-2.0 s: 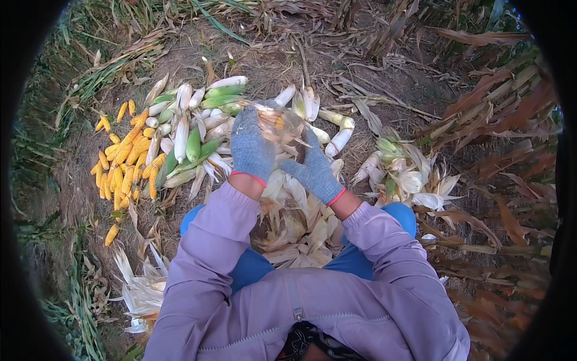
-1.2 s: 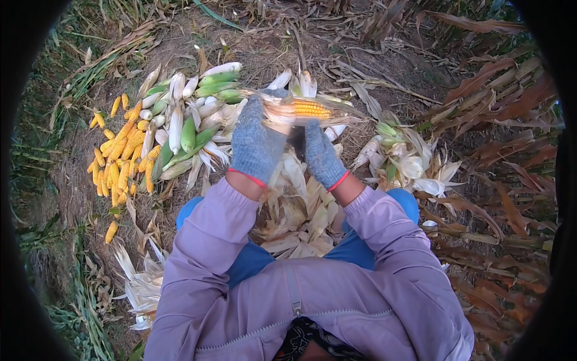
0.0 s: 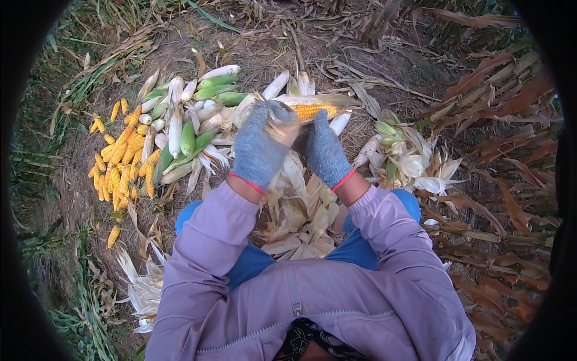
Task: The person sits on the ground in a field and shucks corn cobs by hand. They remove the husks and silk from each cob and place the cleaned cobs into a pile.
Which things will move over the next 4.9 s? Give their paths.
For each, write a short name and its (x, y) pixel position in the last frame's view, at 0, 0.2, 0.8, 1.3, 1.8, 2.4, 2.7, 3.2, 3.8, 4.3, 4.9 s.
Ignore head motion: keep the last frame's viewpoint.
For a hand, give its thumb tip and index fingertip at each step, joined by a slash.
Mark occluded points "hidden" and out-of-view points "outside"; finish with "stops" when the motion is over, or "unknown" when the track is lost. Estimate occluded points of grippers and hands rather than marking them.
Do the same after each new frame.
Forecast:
yellow corn cob: (308, 111) (311, 113) (330, 109) (329, 102) (288, 123) (277, 141) (277, 144) (281, 155) (278, 129) (288, 120) (304, 121)
left hand: (259, 103)/(272, 98) (264, 105)/(277, 101) (295, 143)/(300, 130) (252, 146)/(254, 132) (270, 120)/(260, 104) (269, 116)/(273, 114) (265, 112)/(275, 115) (284, 123)/(281, 124) (260, 104)/(256, 110) (261, 105)/(265, 105) (271, 129)/(268, 108)
right hand: (310, 116)/(300, 128) (307, 114)/(294, 119) (346, 101)/(328, 98) (331, 100)/(326, 96) (286, 141)/(295, 118) (279, 161)/(280, 130) (283, 161)/(281, 132) (293, 170)/(283, 141) (286, 158)/(294, 129) (292, 139)/(295, 117) (307, 122)/(301, 120)

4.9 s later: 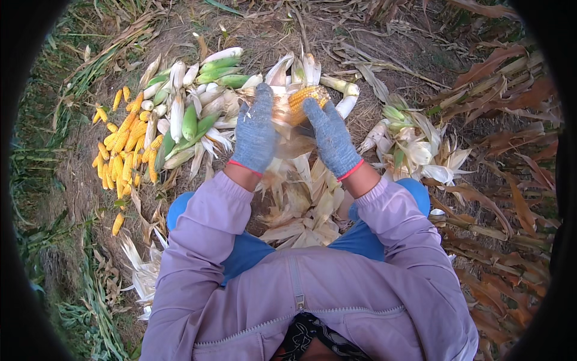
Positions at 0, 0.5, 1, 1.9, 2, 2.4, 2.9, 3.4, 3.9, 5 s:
yellow corn cob: (307, 102) (316, 101) (338, 86) (311, 94) (313, 93) (326, 94) (334, 99) (358, 101) (307, 140) (316, 129)
large pale corn husk: hidden hidden (265, 101) (283, 151) (284, 153) (297, 156) (296, 165) (250, 113) (391, 67) hidden
left hand: (271, 111)/(267, 89) (273, 100)/(276, 94) (221, 93)/(232, 87) (303, 127)/(286, 87) (305, 125)/(288, 90) (303, 130)/(295, 105) (313, 142)/(310, 123) (223, 85)/(209, 82) (299, 87)/(302, 64) (306, 152)/(319, 136)
right hand: (309, 103)/(303, 101) (311, 100)/(304, 98) (354, 78)/(344, 77) (310, 101)/(317, 79) (313, 100)/(318, 76) (321, 89)/(326, 78) (344, 75)/(328, 79) (383, 88)/(364, 84) (312, 120)/(304, 122) (339, 88)/(315, 84)

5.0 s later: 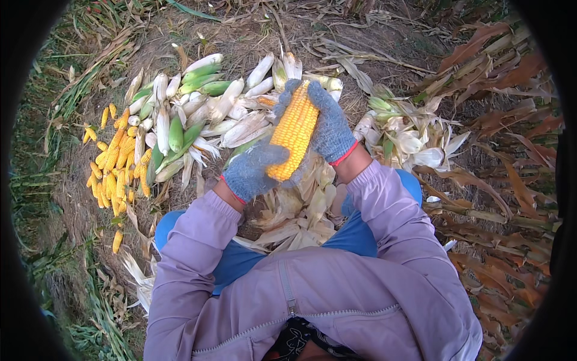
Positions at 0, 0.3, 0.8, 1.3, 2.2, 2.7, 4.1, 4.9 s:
yellow corn cob: (294, 130) (292, 124) (292, 118) (283, 112) (266, 111) (248, 100) (269, 123) (292, 98)
left hand: (285, 155)/(299, 137) (302, 157)/(290, 128) (303, 153)/(290, 127) (295, 144)/(286, 121) (278, 130)/(273, 118) (259, 118)/(255, 101) (231, 108)/(229, 95) (266, 141)/(266, 128)
right hand: (313, 86)/(290, 85) (295, 93)/(287, 90) (316, 89)/(299, 89) (321, 78)/(296, 83) (317, 97)/(311, 87) (297, 138)/(299, 121) (274, 155)/(267, 127) (301, 112)/(283, 107)

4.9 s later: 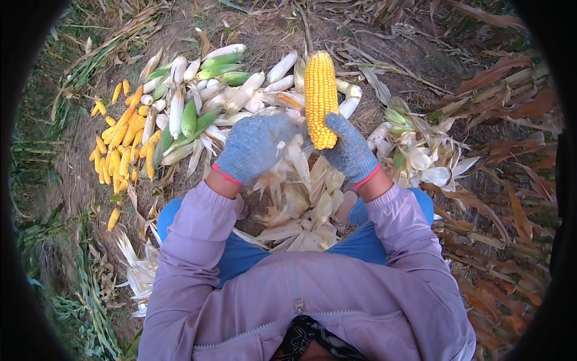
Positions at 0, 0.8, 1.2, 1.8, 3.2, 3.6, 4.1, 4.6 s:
yellow corn cob: (321, 99) (281, 110) (299, 119) (282, 118) (306, 100) (315, 109) (333, 90) (275, 126)
left hand: (288, 138)/(290, 125) (291, 105)/(273, 82) (279, 121)/(262, 84) (275, 93)/(267, 82) (284, 125)/(280, 102) (303, 147)/(294, 135) (298, 142)/(287, 124) (259, 121)/(267, 120)
right hand: (330, 115)/(310, 106) (292, 145)/(292, 121) (322, 130)/(290, 137) (307, 130)/(291, 124) (335, 103)/(301, 113) (315, 123)/(301, 126) (320, 116)/(316, 111) (322, 102)/(317, 99)

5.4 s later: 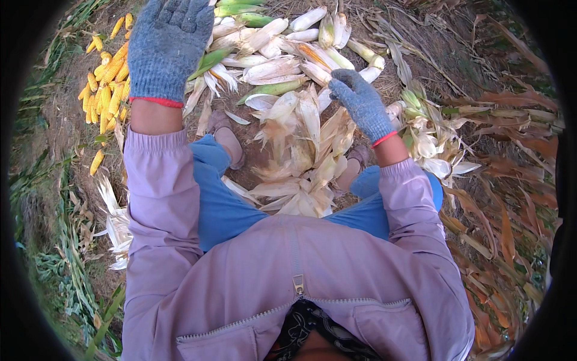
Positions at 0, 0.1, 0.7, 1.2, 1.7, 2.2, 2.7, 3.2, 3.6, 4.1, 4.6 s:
yellow corn cob: (144, 32) (138, 32) (116, 31) stops
bunch of loose dry husks: (305, 131) (305, 131) (315, 117) (331, 130) (331, 120) stops
corn ear in pale husk: hidden hidden hidden (365, 110) (365, 110) (362, 114) (368, 114) (371, 108) (367, 94) (314, 33) (344, 46)
left hand: (151, 9)/outside (148, 13)/outside (179, 0)/outside outside outside outside outside outside (295, 55)/(308, 77) (305, 20)/(315, 10) (336, 9)/(335, 5)
right hand: (334, 82)/(334, 77) (321, 97)/(327, 85) (271, 133)/(266, 122) (370, 133)/(372, 133) (377, 120)/(382, 124) (352, 133)/(354, 135) (363, 125)/(363, 126) (390, 94)/(382, 94) (421, 133)/(402, 109) (360, 90)/(361, 66) (335, 91)/(352, 61)

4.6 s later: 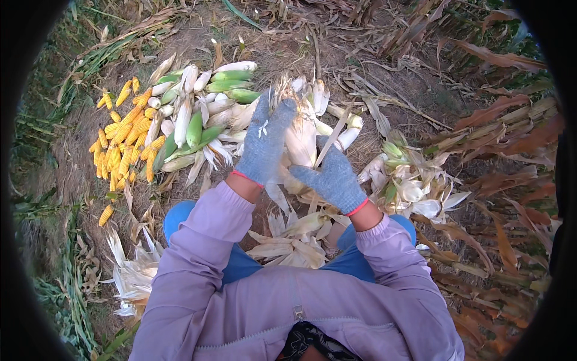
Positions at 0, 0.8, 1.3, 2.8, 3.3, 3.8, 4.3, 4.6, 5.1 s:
corn ear in pale husk: (299, 131) (294, 140) (288, 134) (307, 123) (329, 115) (344, 126) (358, 119) (329, 124) (339, 132)
left hand: (287, 103)/(290, 95) (276, 103)/(284, 104) (270, 110)/(282, 108) (288, 114)/(298, 103) (307, 129)/(308, 118) (321, 157)/(321, 145) (299, 128)/(291, 109) (322, 161)/(318, 143) (326, 172)/(319, 160)
right hand: (297, 168)/(310, 140) (290, 172)/(311, 138) (294, 168)/(310, 130) (298, 142)/(314, 116) (350, 117)/(319, 113) (364, 113)/(344, 108) (358, 115)/(357, 110) (328, 128)/(325, 118) (329, 126)/(334, 117)

